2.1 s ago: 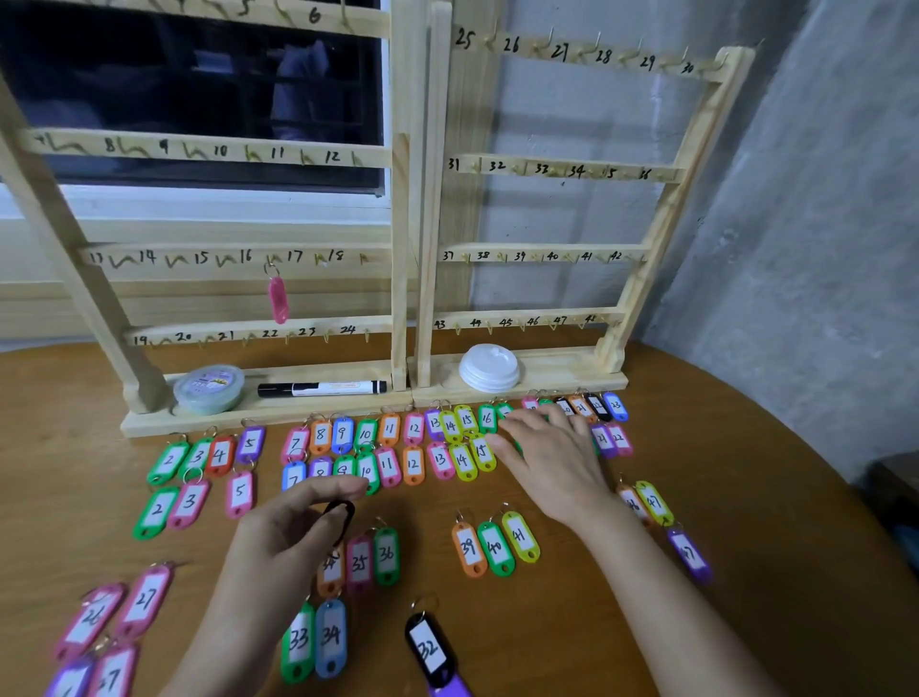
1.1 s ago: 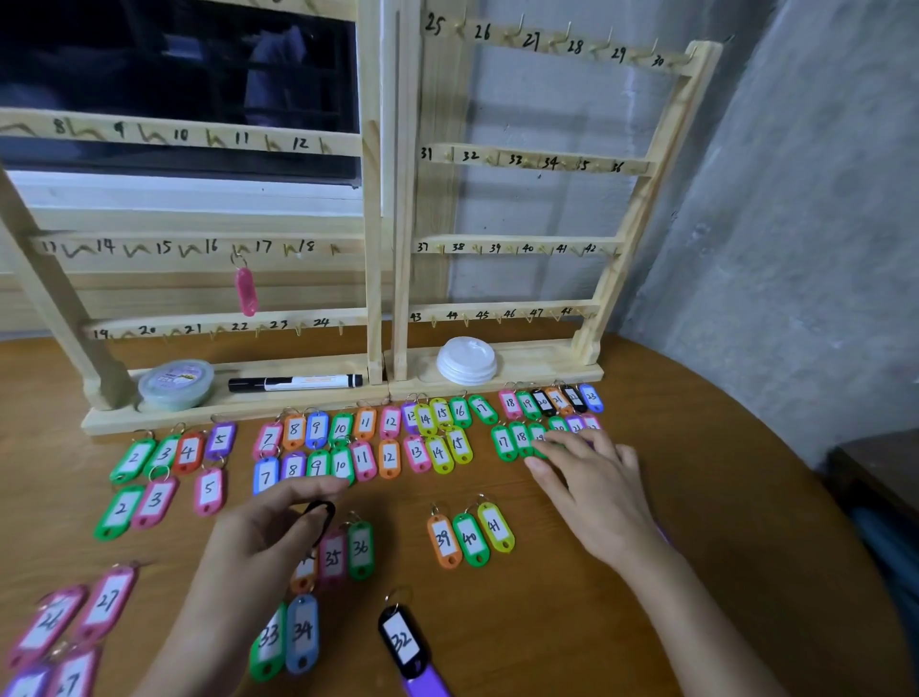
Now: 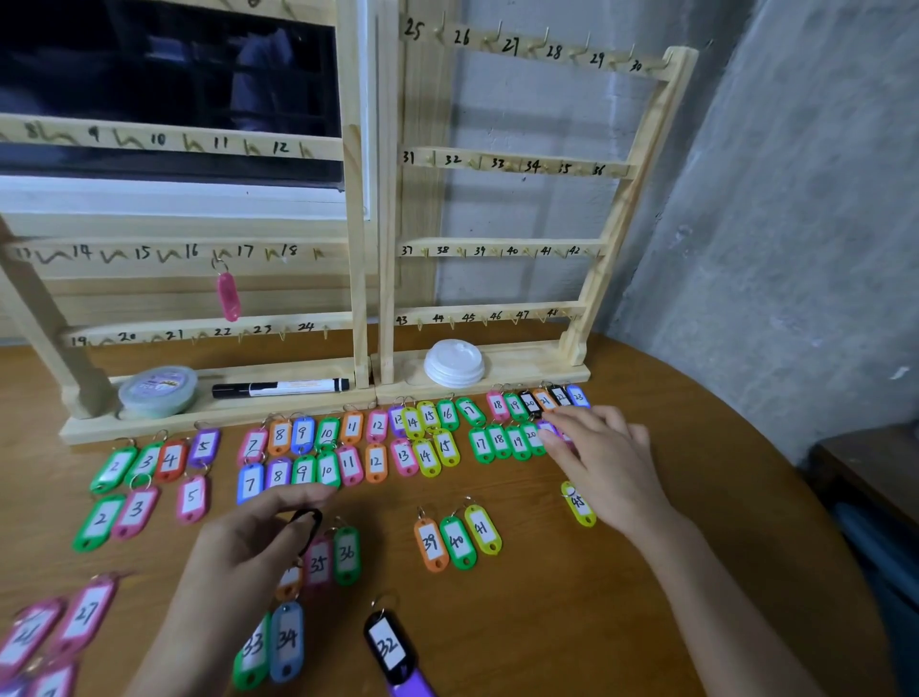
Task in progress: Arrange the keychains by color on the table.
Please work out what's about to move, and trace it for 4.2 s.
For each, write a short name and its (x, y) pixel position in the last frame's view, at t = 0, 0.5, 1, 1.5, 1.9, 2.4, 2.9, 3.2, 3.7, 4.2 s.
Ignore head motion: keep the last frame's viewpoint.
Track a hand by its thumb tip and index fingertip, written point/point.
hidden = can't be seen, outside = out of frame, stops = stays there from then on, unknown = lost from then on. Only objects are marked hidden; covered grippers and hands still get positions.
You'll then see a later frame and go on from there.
black key tag numbered 1: (307, 523) (302, 521) (304, 523) (309, 524) (312, 525) (310, 526) (309, 522) (262, 571) outside outside
left hand: (309, 519)/(334, 501) (303, 520)/(331, 499) (308, 523)/(336, 503) (313, 525)/(340, 504) (313, 526)/(339, 508) (311, 523)/(337, 507) (311, 516)/(338, 498) (272, 567)/(283, 542) outside outside
right hand: (542, 428)/(537, 408) (487, 419)/(491, 404) (515, 416)/(517, 404) (539, 411)/(538, 398) (589, 411)/(580, 402) (571, 410)/(560, 402) (556, 413)/(544, 401) (470, 483)/(454, 457) outside outside

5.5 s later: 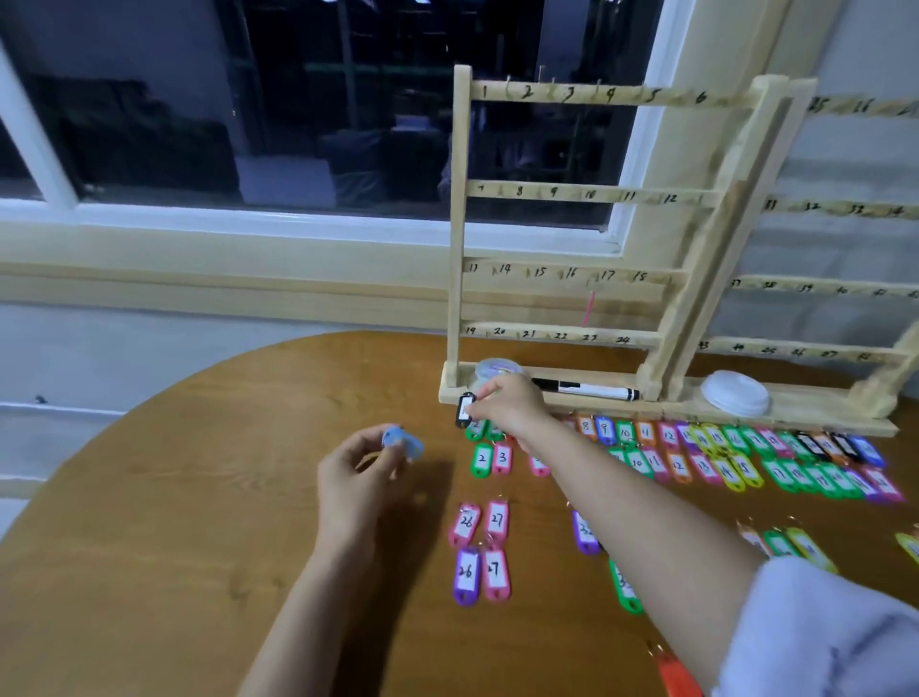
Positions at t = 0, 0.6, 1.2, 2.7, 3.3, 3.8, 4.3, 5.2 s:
light blue key tag numbered 6: (404, 443) (416, 448) (447, 462) (590, 428) (558, 431) stops
black key tag numbered 1: outside outside outside (541, 543) (488, 521) (549, 521) (537, 562) (440, 463)
red key tag numbered 23: (678, 678) (678, 678) (678, 678) (678, 678) (678, 678) (678, 678) (669, 663) (638, 602)
left hand: (403, 446)/(405, 438) (417, 461)/(409, 426) (443, 466)/(424, 430) (574, 561)/(571, 554) (491, 519)/(490, 492) (557, 547)/(561, 527) (546, 587)/(543, 574) (435, 470)/(437, 469)
right hand: (464, 411)/(472, 401) (462, 406)/(471, 395) (460, 453)/(454, 450) (597, 429)/(594, 420) (560, 406)/(562, 408) (669, 559)/(660, 553) (646, 642)/(661, 617) (644, 601)/(643, 599)

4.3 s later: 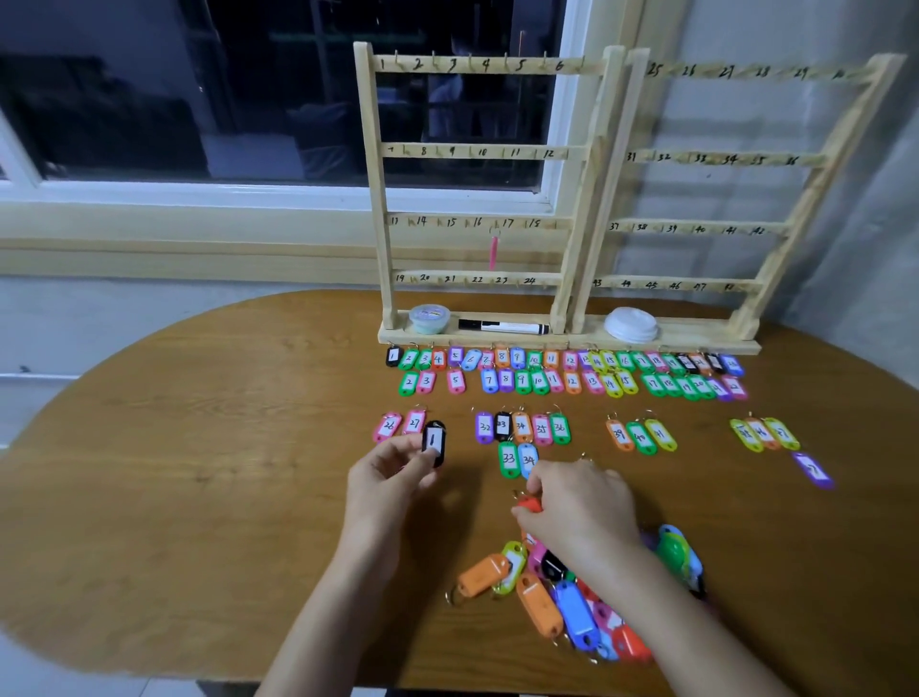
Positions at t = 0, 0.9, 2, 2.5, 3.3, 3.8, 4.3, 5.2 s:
black key tag numbered 1: (434, 443) (364, 379) hidden (390, 377) stops
red key tag numbered 23: (528, 506) (509, 467) (516, 435) (518, 444) (525, 445) (530, 447) (521, 454) (584, 473)
left hand: (433, 454)/(430, 443) (359, 383)/(360, 382) (392, 390)/(412, 380) (455, 388)/(463, 378) (465, 363)/(469, 356) (476, 362)/(477, 352) (449, 383)/(455, 379) (494, 495)/(509, 472)
right hand: (506, 488)/(525, 475) (508, 461)/(510, 462) (514, 432)/(515, 427) (514, 443)/(515, 437) (520, 445)/(523, 439) (523, 447)/(526, 441) (517, 456)/(520, 453) (588, 472)/(589, 463)

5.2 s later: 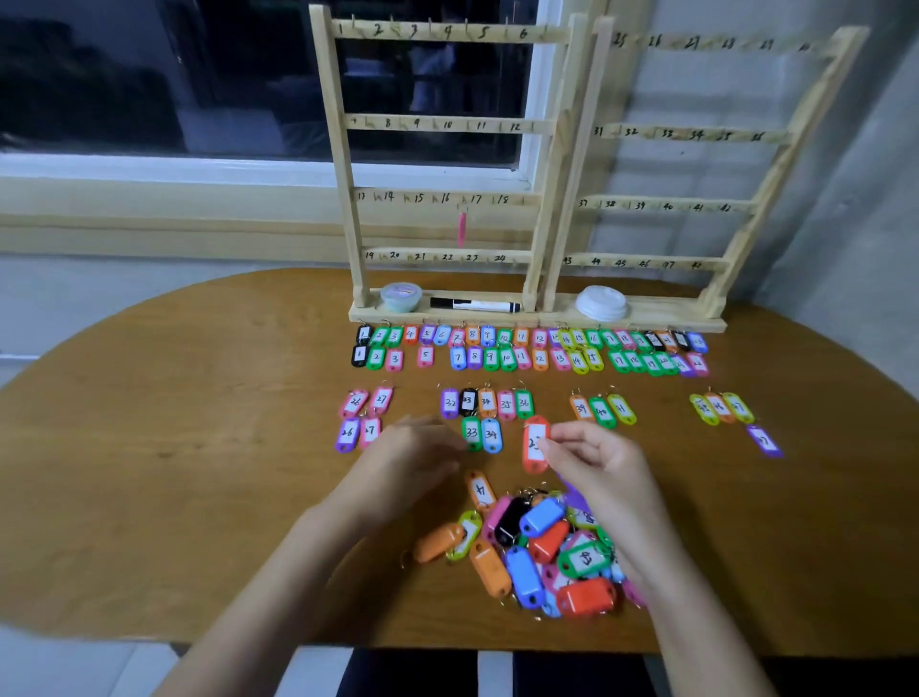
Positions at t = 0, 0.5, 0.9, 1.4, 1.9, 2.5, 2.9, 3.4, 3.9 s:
red key tag numbered 23: (536, 444) (556, 476) (555, 471) (561, 436) (523, 394) (442, 391) (452, 390) (491, 360) (624, 410)
orange key tag numbered 4: (481, 492) (487, 491) (486, 467) (472, 432) (421, 396) (343, 358) (403, 349) (406, 352) (409, 354)
left hand: (454, 467)/(469, 445) (474, 485)/(496, 466) (473, 472)/(481, 469) (470, 447)/(467, 442) (417, 409)/(418, 400) (344, 370)/(344, 370) (401, 343)/(393, 336) (413, 344)/(409, 331) (530, 451)/(547, 433)
right hand: (538, 442)/(539, 434) (559, 475)/(561, 464) (558, 482)/(560, 458) (560, 445)/(565, 433) (527, 395)/(529, 388) (448, 390)/(448, 379) (458, 393)/(457, 381) (497, 364)/(498, 351) (628, 412)/(628, 403)

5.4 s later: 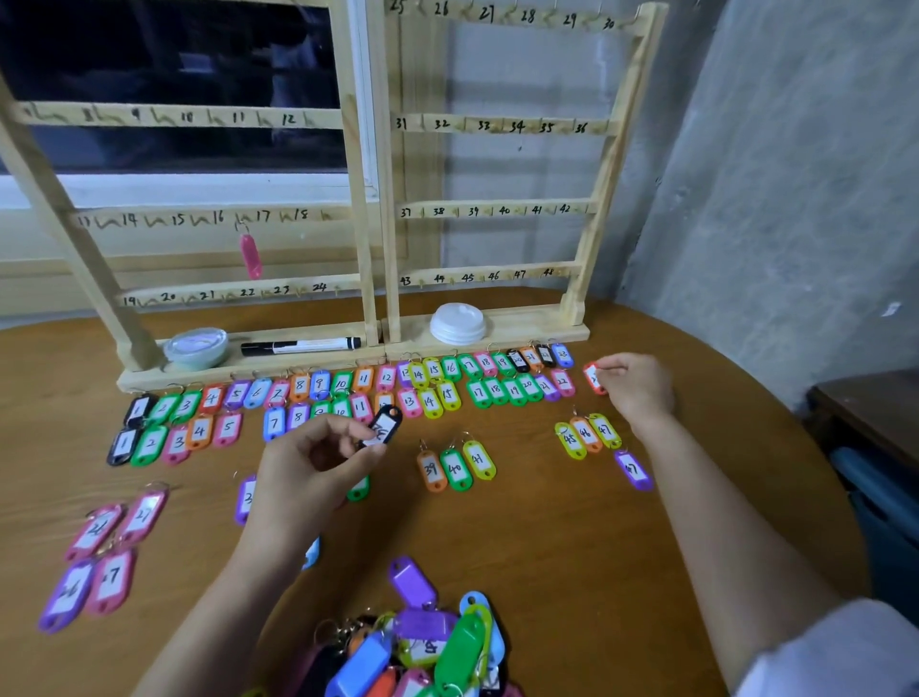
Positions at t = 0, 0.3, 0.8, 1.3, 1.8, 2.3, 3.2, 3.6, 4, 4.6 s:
black key tag numbered 32: (382, 427) (380, 455) (382, 450) (399, 478) (437, 443) (434, 444) (375, 471) (314, 521) (240, 519) (234, 558)
purple key tag numbered 31: (412, 582) (412, 582) (412, 582) (412, 582) (417, 583) (420, 573) (170, 508) (153, 501) (138, 494) (193, 503)
left hand: (381, 447)/(373, 445) (372, 449)/(366, 424) (366, 453)/(373, 446) (360, 482)/(358, 447) (408, 574)/(425, 546) (413, 572)/(433, 536) (175, 512)/(172, 482) (167, 509)/(148, 480) (145, 501)/(140, 498) (183, 513)/(171, 488)
right hand: (603, 369)/(598, 361) (588, 368)/(587, 363) (405, 432)/(388, 437) (403, 475)/(395, 470) (442, 442)/(442, 430) (440, 444)/(440, 429) (381, 473)/(378, 467) (318, 518)/(318, 512) (242, 517)/(243, 508) (241, 501)/(238, 500)

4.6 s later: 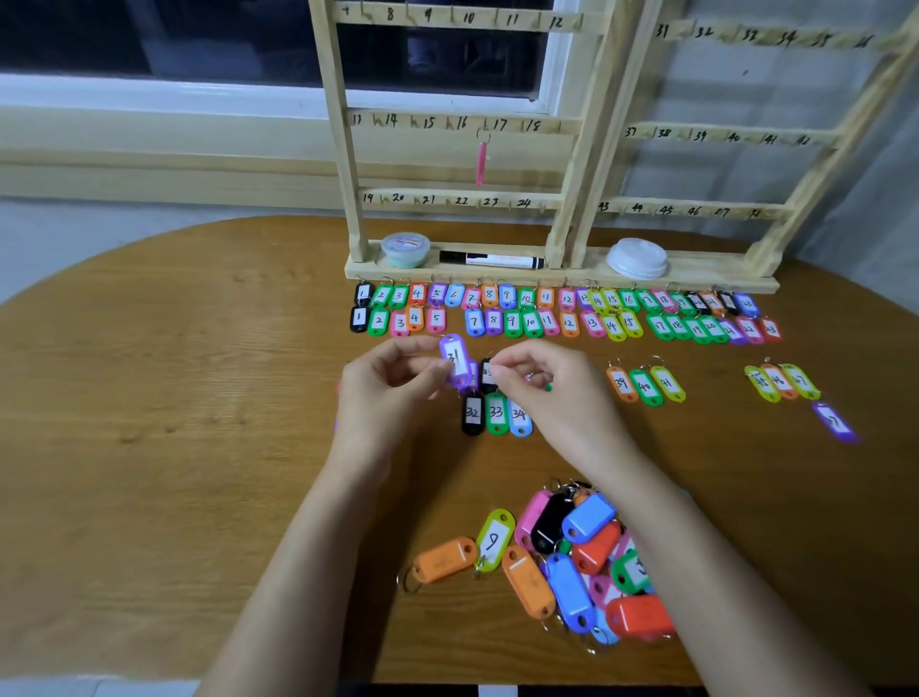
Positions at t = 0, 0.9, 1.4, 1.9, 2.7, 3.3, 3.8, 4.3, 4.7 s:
purple key tag numbered 31: (457, 361) (522, 411) (529, 411) (480, 364) (445, 379) (452, 377) stops
orange key tag numbered 24: (444, 559) (444, 559) (447, 469) (421, 411) (414, 411) (423, 414) (517, 450) (567, 450) (583, 449)
yellow key tag numbered 6: (494, 539) (494, 539) (494, 539) (494, 539) (494, 539) (494, 539) (494, 539) (474, 529) (472, 527)
left hand: (446, 368)/(440, 346) (455, 532)/(454, 500) (452, 483)/(463, 475) (415, 419)/(414, 361) (404, 410)/(399, 370) (409, 406)/(411, 383) (489, 460)/(489, 437) (493, 549)/(511, 486) (480, 506)/(507, 477)
right hand: (494, 366)/(489, 366) (525, 413)/(527, 409) (537, 417)/(535, 411) (483, 368)/(486, 362) (434, 390)/(441, 377) (504, 400)/(486, 397) (529, 458)/(527, 453) (583, 461)/(585, 455) (600, 460)/(606, 454)

